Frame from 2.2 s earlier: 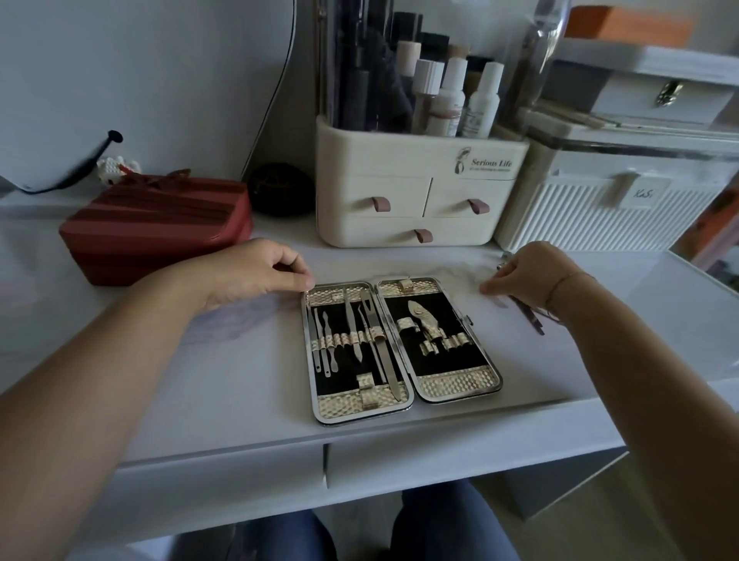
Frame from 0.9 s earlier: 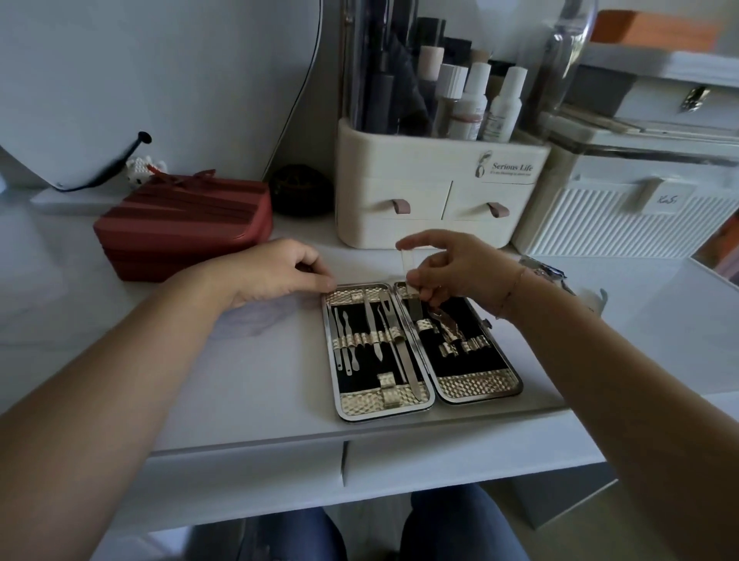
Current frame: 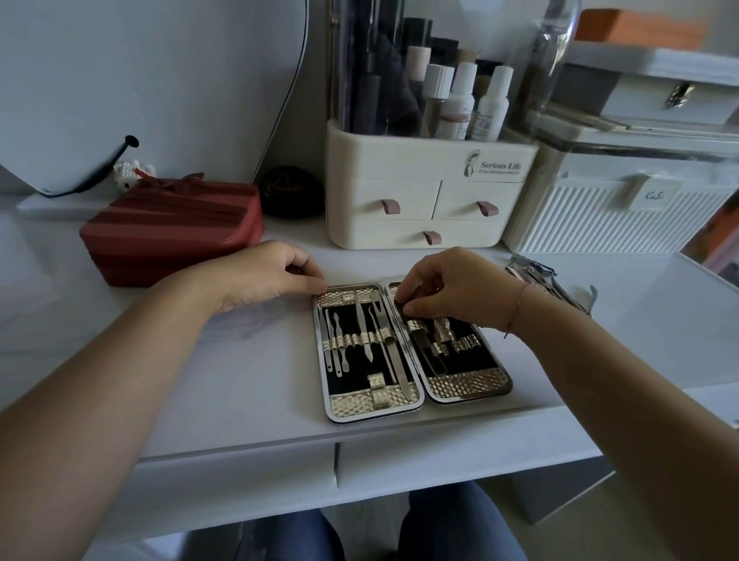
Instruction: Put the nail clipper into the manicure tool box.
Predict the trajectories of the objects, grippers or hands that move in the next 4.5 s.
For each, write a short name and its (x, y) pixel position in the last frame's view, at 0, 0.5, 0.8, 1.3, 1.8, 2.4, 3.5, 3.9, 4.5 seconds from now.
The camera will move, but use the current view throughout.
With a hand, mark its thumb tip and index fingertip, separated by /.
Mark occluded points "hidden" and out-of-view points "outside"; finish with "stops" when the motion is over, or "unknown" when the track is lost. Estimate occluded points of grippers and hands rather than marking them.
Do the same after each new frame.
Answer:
metal cuticle pusher with angled blade: hidden (547, 307) (547, 307) (546, 305) (538, 294) (358, 292) (348, 317) (349, 325) (348, 330)
right hand: (403, 309)/(395, 300) (530, 280)/(530, 279) (535, 302)/(548, 318) (536, 302)/(567, 322) (526, 285)/(536, 300) (352, 263)/(347, 255) (347, 278)/(333, 278) (356, 289)/(334, 285) (350, 290)/(328, 289)

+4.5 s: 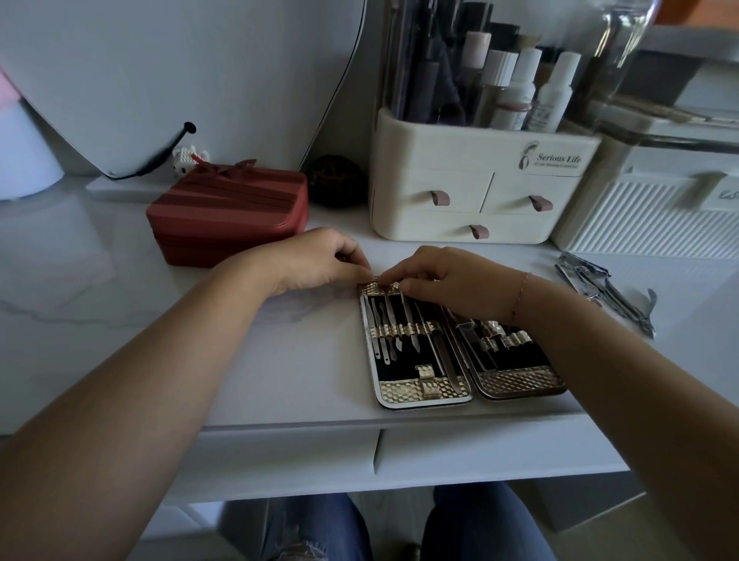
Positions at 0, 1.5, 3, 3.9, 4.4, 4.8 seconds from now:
slim metal manicure pick: hidden (578, 311) (409, 317) (400, 336) stops
right hand: (397, 280)/(374, 279) (565, 302)/(572, 308) (397, 278)/(386, 284) (544, 257)/(538, 252) (568, 303)/(576, 310) (576, 310)/(590, 320)

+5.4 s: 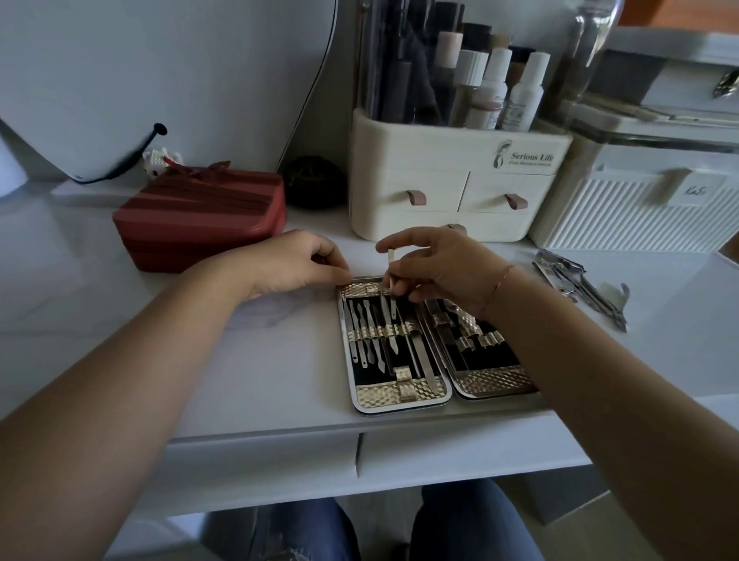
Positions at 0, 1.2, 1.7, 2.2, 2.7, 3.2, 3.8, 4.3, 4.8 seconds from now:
thin metal manicure stick: (391, 285) (395, 322) (398, 332) (403, 339) stops
large silver nail clipper: (553, 279) (553, 279) (553, 279) (553, 279) (547, 269) (535, 242) (472, 291) (461, 341) (409, 409)
left hand: (354, 278)/(351, 276) (354, 278)/(352, 275) (355, 277)/(351, 275) (357, 279)/(350, 279) (357, 281)/(348, 280) (370, 234)/(366, 235) (439, 298)/(429, 289) (371, 295)/(382, 292) (369, 373)/(349, 374)
right hand: (390, 267)/(377, 251) (406, 278)/(383, 286) (402, 284)/(385, 296) (543, 251)/(541, 247) (544, 275)/(549, 279) (511, 247)/(520, 259) (439, 286)/(442, 309) (449, 319)/(451, 344) (416, 343)/(414, 358)

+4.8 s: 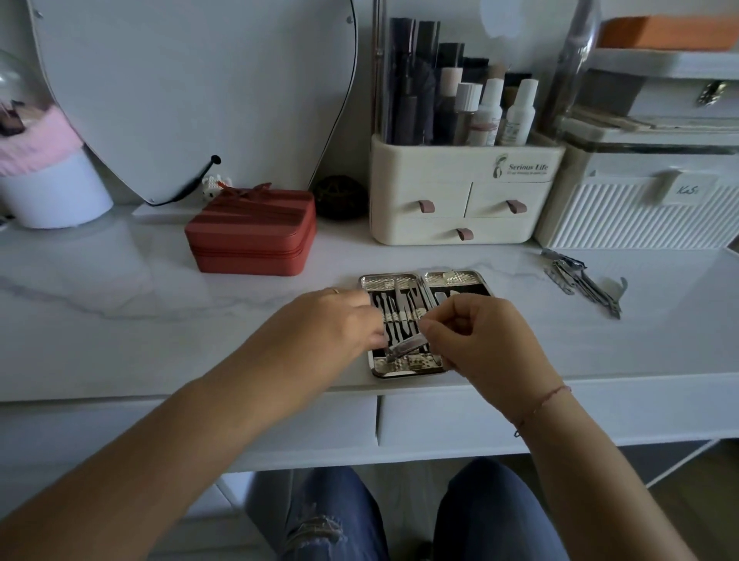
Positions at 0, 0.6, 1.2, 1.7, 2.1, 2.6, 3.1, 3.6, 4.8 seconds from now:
large silver nail clipper: (405, 347) (390, 318) (386, 335) (371, 347) (373, 339) (373, 347) (353, 318) (378, 334) (375, 347)
left hand: (383, 342)/(368, 344) (358, 282)/(361, 290) (372, 331)/(367, 324) (358, 339)/(348, 329) (358, 337)/(348, 335) (353, 345)/(347, 336) (330, 306)/(338, 281) (349, 317)/(363, 297) (346, 320)/(362, 318)
right hand: (422, 320)/(420, 332) (425, 319)/(424, 320) (424, 327)/(421, 325) (469, 326)/(464, 308) (471, 326)/(464, 309) (472, 326)/(464, 310) (472, 327)/(472, 302) (455, 362)/(492, 282) (466, 375)/(490, 290)

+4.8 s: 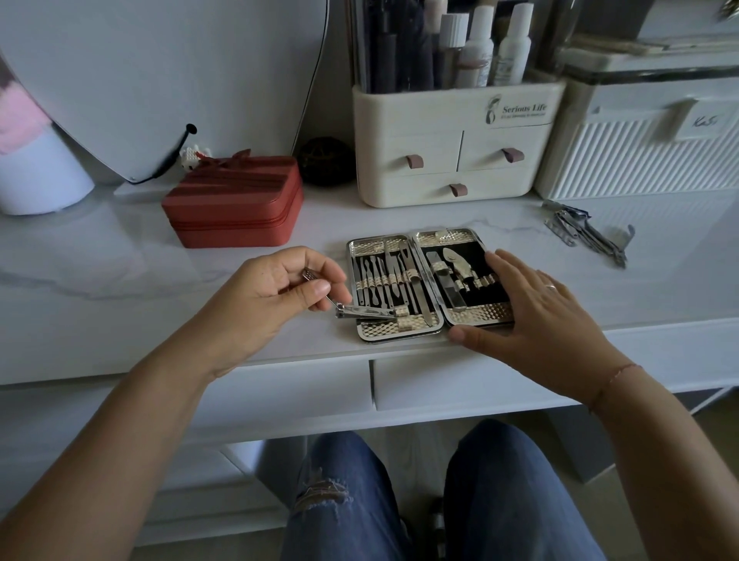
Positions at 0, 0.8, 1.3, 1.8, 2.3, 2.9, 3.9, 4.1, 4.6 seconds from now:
large silver nail clipper: (364, 312) (375, 313) (386, 313) (399, 315) (401, 314) (400, 314) (390, 314) stops
small silver nail clipper: (560, 232) (560, 232) (560, 232) (560, 232) (560, 232) (560, 232) (560, 232) (548, 226) (545, 237)
left hand: (329, 285)/(345, 282) (339, 296)/(354, 293) (361, 287)/(378, 254) (408, 312)/(407, 303) (397, 314)/(399, 303) (389, 317)/(394, 306) (371, 229)/(369, 227) (374, 235)/(382, 229) (377, 235)/(390, 236)
right hand: (456, 335)/(484, 245) (455, 333)/(484, 246) (456, 335)/(484, 246) (457, 334)/(483, 246) (434, 282)/(431, 265) (412, 306)/(419, 292) (561, 230)/(563, 228) (564, 231)/(559, 228) (556, 244)/(562, 247)

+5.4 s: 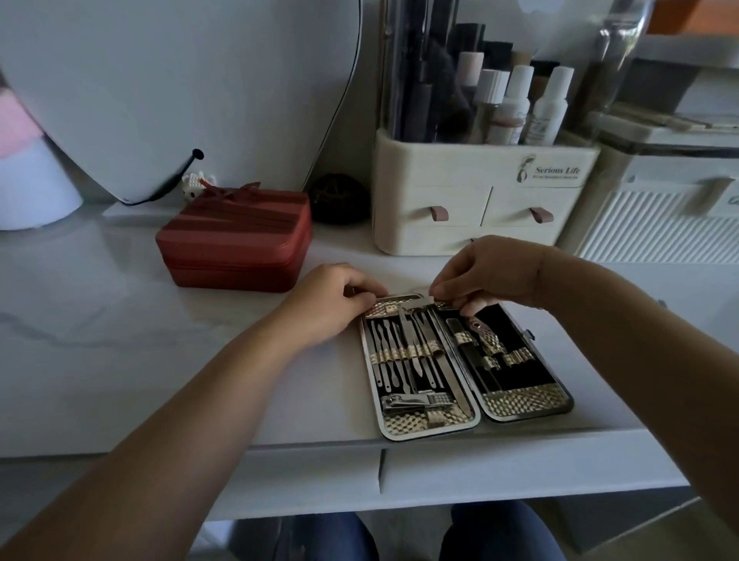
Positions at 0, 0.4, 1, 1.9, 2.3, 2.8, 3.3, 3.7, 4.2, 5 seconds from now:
small silver nail clipper: (417, 303) (410, 305) (404, 306) (407, 305) (405, 305) (399, 307) (393, 309) (391, 309) (384, 310) (393, 307)
right hand: (434, 295)/(431, 295) (426, 296)/(424, 296) (414, 303)/(429, 299) (432, 300)/(425, 298) (434, 301)/(424, 296) (428, 295)/(415, 294) (403, 299)/(399, 295) (405, 298)/(402, 296) (396, 303)/(395, 300) (417, 306)/(414, 300)

